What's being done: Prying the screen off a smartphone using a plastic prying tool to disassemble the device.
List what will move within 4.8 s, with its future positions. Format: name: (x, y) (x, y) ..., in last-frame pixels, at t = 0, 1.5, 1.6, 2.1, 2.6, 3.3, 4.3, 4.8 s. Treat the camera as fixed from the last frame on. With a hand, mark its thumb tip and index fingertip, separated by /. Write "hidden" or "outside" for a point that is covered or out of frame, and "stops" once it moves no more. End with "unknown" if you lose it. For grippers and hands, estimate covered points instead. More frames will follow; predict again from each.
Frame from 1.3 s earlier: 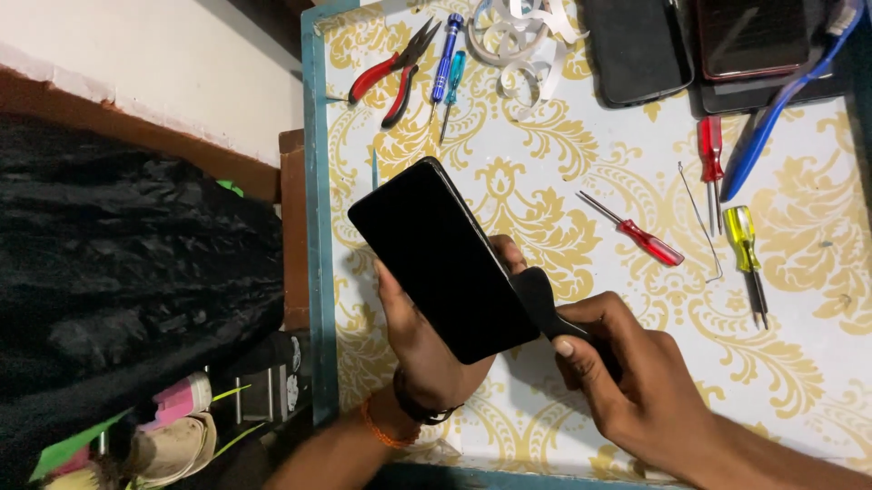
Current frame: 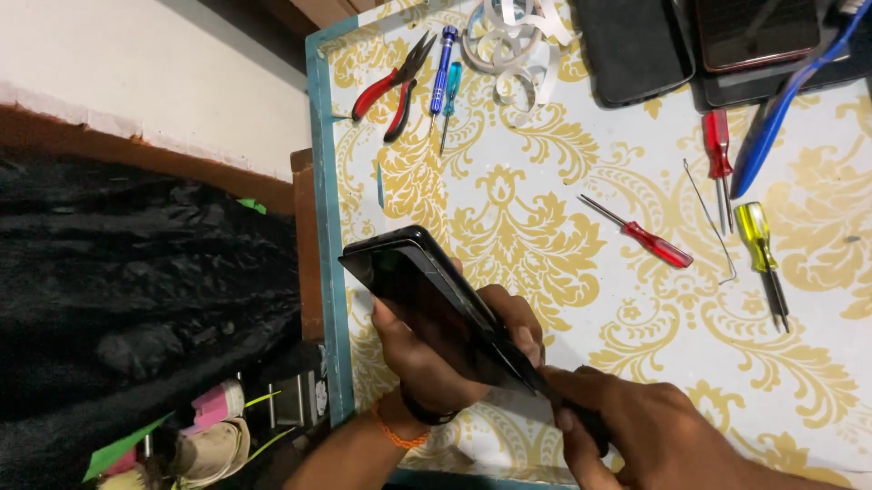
black smartphone body: (447, 293) (511, 304) (519, 311) (531, 310) (528, 307) (528, 322) (525, 420) (517, 429)
phone screen panel with copper-colored back: (433, 313) (502, 311) (511, 321) (521, 317) (518, 315) (524, 330) (516, 406) (509, 414)
black plastic prying tool: (545, 389) (598, 343) (606, 345) (603, 337) (644, 288) (633, 306) (649, 418) (677, 440)
left hand: (379, 312)/(471, 264) (444, 279)/(571, 318) (455, 279)/(578, 327) (466, 266)/(594, 351) (455, 281)/(575, 365) (459, 299)/(589, 338) (434, 445)/(563, 367) (423, 457)/(557, 371)
right hand: (565, 421)/(544, 374) (610, 363)/(583, 349) (622, 360)/(596, 354) (609, 345)/(600, 351) (672, 312)/(663, 290) (663, 338)/(640, 297) (677, 429)/(660, 408) (718, 449)/(683, 406)

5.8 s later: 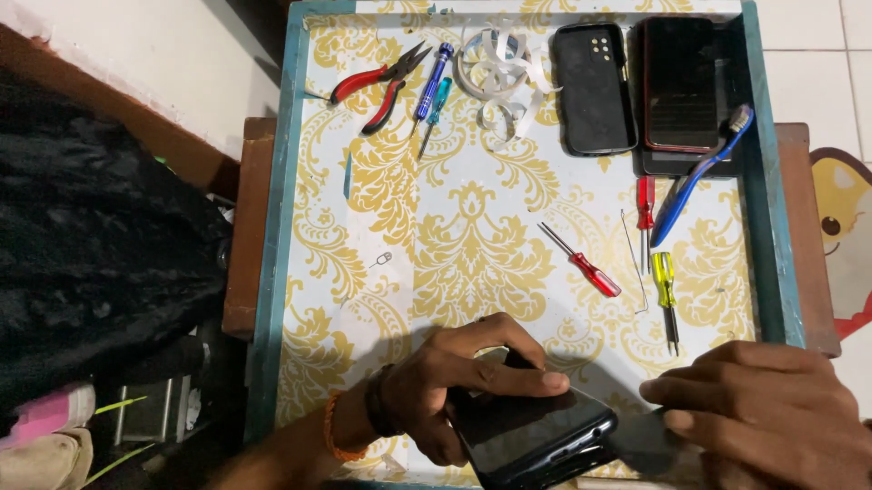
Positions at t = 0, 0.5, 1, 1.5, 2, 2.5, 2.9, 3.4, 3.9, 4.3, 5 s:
phone screen panel with copper-colored back: (522, 421) (521, 401) (526, 406) (526, 403) (534, 413) (532, 418) (532, 423) (526, 421) (525, 414) stops
black plastic prying tool: (654, 436) (679, 400) (660, 397) (652, 392) (662, 394) (667, 401) (676, 409) (694, 406) (695, 399) (679, 398) (670, 408)
left hand: (443, 463)/(555, 384) (452, 446)/(558, 367) (452, 444)/(558, 363) (464, 437)/(554, 360) (469, 459)/(560, 372) (471, 466)/(560, 376) (471, 475)/(559, 383) (464, 478)/(554, 384) (465, 478)/(550, 377) (469, 474)/(554, 375) (468, 457)/(551, 366)
right hand: (710, 435)/(681, 420) (718, 398)/(681, 373) (684, 382)/(656, 369) (682, 372)/(653, 365) (708, 384)/(665, 371) (715, 383)/(685, 385) (720, 387)/(694, 394) (734, 394)/(719, 384) (733, 380)/(718, 375) (717, 396)/(693, 381) (722, 422)/(684, 382)

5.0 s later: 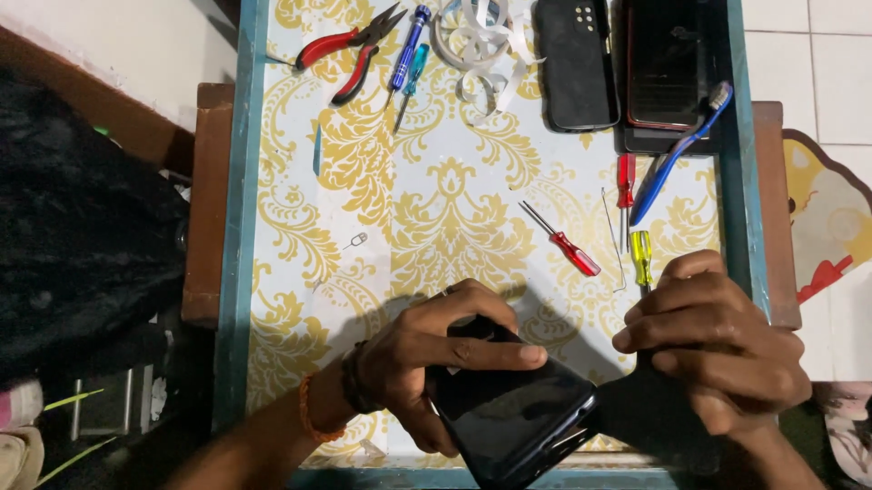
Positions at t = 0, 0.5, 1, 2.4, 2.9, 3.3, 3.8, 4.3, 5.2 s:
black smartphone body: (510, 408) (507, 411) (512, 409) (493, 260) (437, 233) (431, 221) (431, 240) (442, 243) (454, 262)
phone screen panel with copper-colored back: (507, 404) (503, 407) (509, 406) (494, 267) (437, 233) (431, 221) (431, 240) (442, 243) (454, 262)
black plastic prying tool: (651, 395) (645, 395) (626, 419) (576, 225) (524, 254) (516, 256) (498, 269) (504, 269) (511, 268)
left hand: (447, 455)/(532, 355) (438, 463)/(528, 358) (447, 455)/(535, 360) (451, 253)/(449, 246) (412, 208)/(411, 175) (383, 209)/(431, 171) (375, 229)/(453, 205) (384, 239)/(442, 195) (413, 246)/(472, 214)
right hand: (705, 409)/(664, 368) (691, 415)/(659, 375) (668, 429)/(630, 390) (608, 241)/(600, 235) (539, 258)/(531, 243) (533, 266)/(521, 256) (509, 288)/(503, 294) (516, 283)/(515, 287) (523, 279)/(516, 275)

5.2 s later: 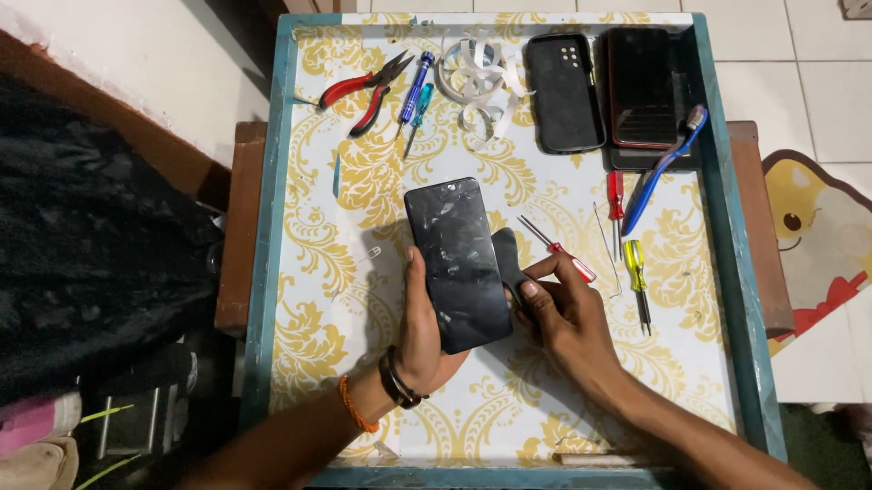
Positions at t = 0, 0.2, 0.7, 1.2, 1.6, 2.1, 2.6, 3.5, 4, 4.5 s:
black smartphone body: (459, 265) (460, 266) (461, 265) (465, 268) (468, 270) (476, 277) (487, 284) (500, 291) stops
phone screen panel with copper-colored back: (459, 265) (460, 266) (461, 265) (465, 268) (468, 270) (476, 277) (487, 284) (500, 293) (501, 296) (508, 305)
black plastic prying tool: (512, 274) (513, 273) (510, 272) (512, 271) (512, 269) (518, 261) (530, 253) (546, 262) (553, 249) (570, 260)
left hand: (422, 250)/(474, 224) (427, 248)/(484, 231) (427, 252)/(500, 251) (434, 249)/(507, 264) (443, 246)/(513, 267) (434, 249)/(503, 244) (453, 256)/(520, 267) (470, 265)/(518, 263) (467, 260)/(531, 272) (471, 280)/(520, 264)
right hand: (524, 283)/(517, 281) (523, 284)/(517, 279) (525, 280)/(518, 276) (520, 277)/(512, 275) (521, 274)/(513, 269) (524, 265)/(517, 263) (532, 256)/(528, 255) (554, 268)/(540, 247) (572, 269)/(552, 234) (591, 272)/(574, 247)

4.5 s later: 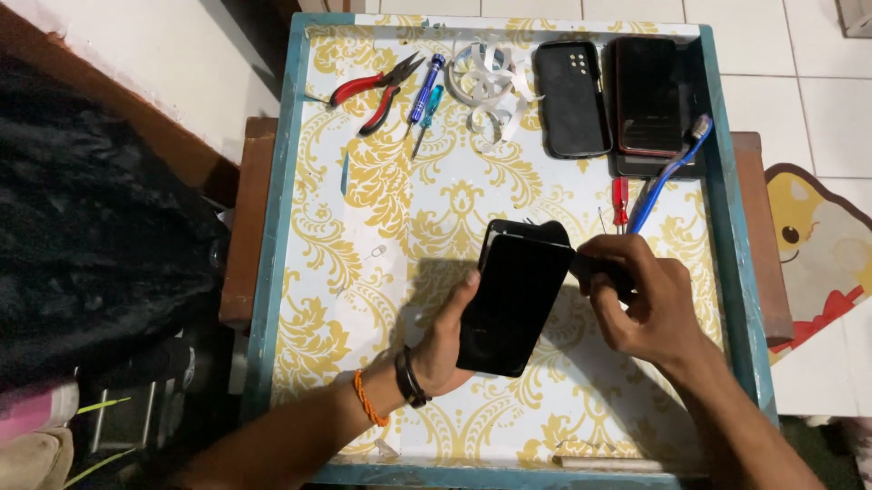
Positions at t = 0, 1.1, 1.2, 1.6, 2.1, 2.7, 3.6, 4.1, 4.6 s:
black smartphone body: (512, 294) (494, 280) (491, 284) (508, 282) (512, 287) (508, 288) (489, 283) (485, 281) (468, 259)
phone screen panel with copper-colored back: (514, 305) (512, 299) (510, 303) (522, 310) (527, 327) (527, 344) (532, 367) (525, 381) (576, 402)
black plastic prying tool: (578, 261) (515, 269) stops
left hand: (478, 279)/(526, 265) (487, 281)/(526, 255) (489, 286)/(523, 254) (498, 301)/(538, 275) (490, 299)/(542, 275) (484, 301)/(530, 305) (472, 298)/(476, 331) (464, 292)/(471, 331) (439, 248)/(508, 271)
right hand: (598, 274)/(582, 249) (568, 244)/(566, 216) (558, 268)/(561, 218) (560, 292)/(571, 269) (575, 312)/(593, 293) (592, 329)/(599, 314) (606, 377)/(609, 368) (605, 402)/(593, 386) (678, 400)/(631, 389)

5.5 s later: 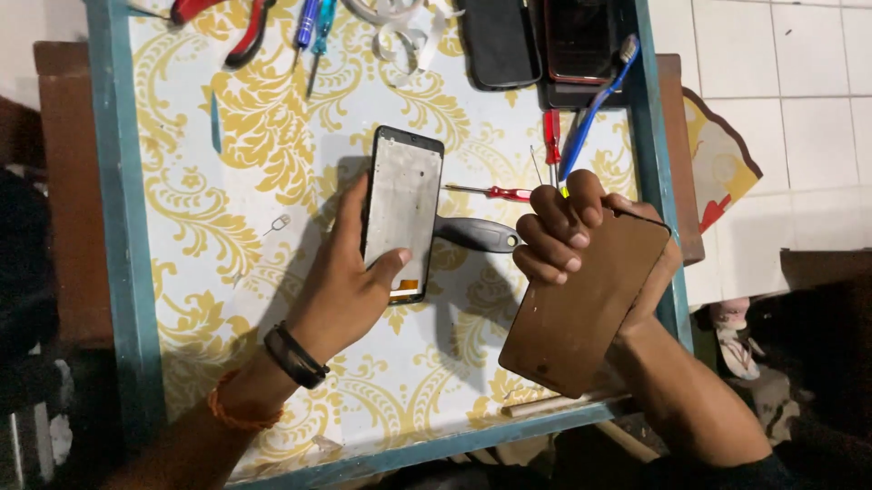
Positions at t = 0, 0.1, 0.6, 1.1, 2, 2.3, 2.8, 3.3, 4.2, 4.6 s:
black smartphone body: (402, 215) (398, 213) (407, 221) (400, 244) stops
phone screen panel with copper-colored back: (586, 299) (597, 299) (635, 301) (621, 304) (482, 249) (334, 230) (165, 361) (195, 372) stops
left hand: (406, 245)/(370, 175) (403, 241)/(367, 170) (385, 239)/(375, 169) (412, 253)/(423, 225) (456, 291)/(451, 269) (352, 238)/(345, 178) (186, 310)/(150, 259) (268, 316)/(228, 262) (254, 247)/(260, 245) (244, 259)/(238, 269)
right hand: (610, 208)/(599, 231) (622, 203)/(609, 230) (659, 200)/(643, 230) (646, 209)/(625, 237) (493, 243)/(498, 197) (499, 228)/(500, 184) (497, 230)/(488, 215) (499, 238)/(484, 230) (509, 250)/(480, 249) (511, 254)/(481, 252)

